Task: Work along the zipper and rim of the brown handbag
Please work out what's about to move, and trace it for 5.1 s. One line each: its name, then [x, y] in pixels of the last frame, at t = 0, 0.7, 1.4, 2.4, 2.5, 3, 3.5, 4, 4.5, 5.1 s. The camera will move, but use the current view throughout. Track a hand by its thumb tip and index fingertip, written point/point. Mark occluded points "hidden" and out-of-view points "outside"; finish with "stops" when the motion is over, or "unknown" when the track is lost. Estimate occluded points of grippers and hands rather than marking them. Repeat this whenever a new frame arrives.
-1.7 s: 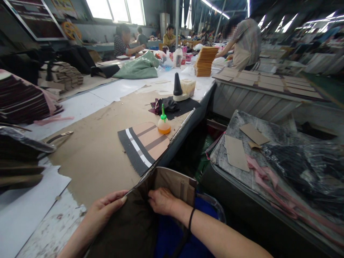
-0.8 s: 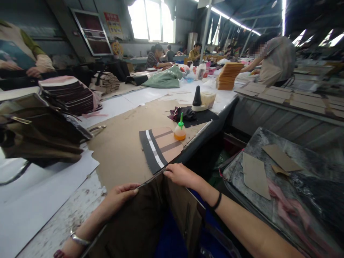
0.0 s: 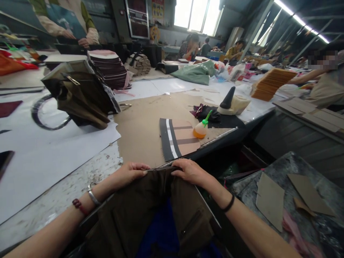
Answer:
brown handbag with olive lining: [150, 209] [145, 211] [143, 211] [144, 210] [145, 209] [146, 209] [147, 213] [145, 215] [138, 216] [136, 217]
left hand: [149, 175]/[152, 171] [146, 174]/[151, 172] [146, 177]/[152, 177] [148, 175]/[156, 175] [149, 175]/[157, 175] [148, 175]/[155, 174] [159, 178]/[158, 181] [159, 181]/[158, 185] [160, 178]/[157, 183] [160, 178]/[157, 182]
right hand: [173, 174]/[172, 170] [162, 172]/[168, 171] [165, 181]/[168, 183] [154, 177]/[162, 175] [155, 176]/[162, 175] [164, 177]/[167, 174] [168, 177]/[171, 178] [169, 179]/[172, 178] [157, 202]/[160, 200] [158, 193]/[156, 194]

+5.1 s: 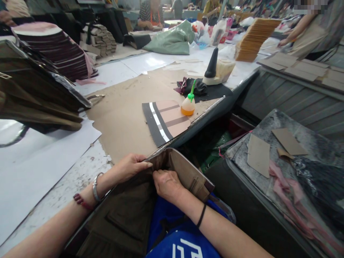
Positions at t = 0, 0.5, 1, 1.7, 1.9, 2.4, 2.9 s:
brown handbag with olive lining: [139, 206] [139, 205] [141, 198] [145, 198] [146, 196] [151, 192] [150, 193]
left hand: [154, 165]/[152, 169] [154, 164]/[150, 170] [153, 163]/[149, 168] [148, 162]/[148, 167] [148, 162]/[149, 167] [149, 165]/[148, 170] [152, 167]/[150, 173]
right hand: [157, 178]/[155, 179] [156, 179]/[155, 179] [163, 166]/[165, 164] [171, 154]/[168, 154] [167, 156]/[163, 151] [165, 157]/[167, 159] [161, 160]/[165, 160]

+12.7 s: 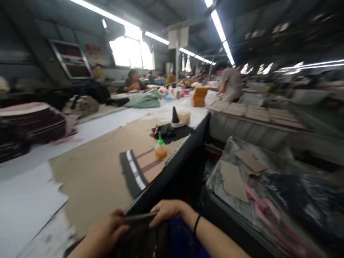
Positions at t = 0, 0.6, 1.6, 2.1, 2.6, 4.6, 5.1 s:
brown handbag with olive lining and gold zipper pull: [141, 238] outside [163, 249] [162, 251] [158, 255] hidden hidden
right hand: [150, 231]/[150, 230] [167, 220]/[165, 218] [184, 213]/[181, 213] stops

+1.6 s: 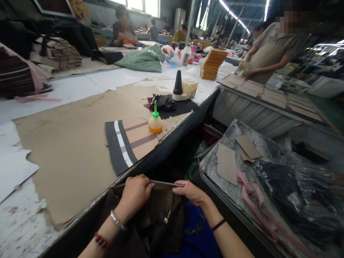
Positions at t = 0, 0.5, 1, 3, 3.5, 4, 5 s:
brown handbag with olive lining and gold zipper pull: [148, 221] [146, 222] [141, 226] hidden hidden [153, 207] [143, 222]

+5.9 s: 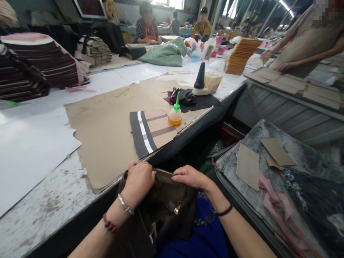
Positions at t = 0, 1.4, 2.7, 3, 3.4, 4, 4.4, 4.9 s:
brown handbag with olive lining and gold zipper pull: [156, 211] [154, 212] [155, 212] [158, 211] [159, 215] [152, 225] [152, 220] [154, 221]
left hand: [154, 170]/[151, 176] [147, 175]/[145, 181] [147, 172]/[144, 182] [146, 172]/[144, 182] [145, 173]/[144, 183] [141, 176]/[140, 184] stops
right hand: [172, 179]/[175, 184] [160, 176]/[161, 178] [154, 177]/[158, 180] [171, 157]/[167, 169] [170, 161]/[167, 171] [152, 176]/[157, 182] [189, 189]/[190, 191] [189, 188]/[190, 193]

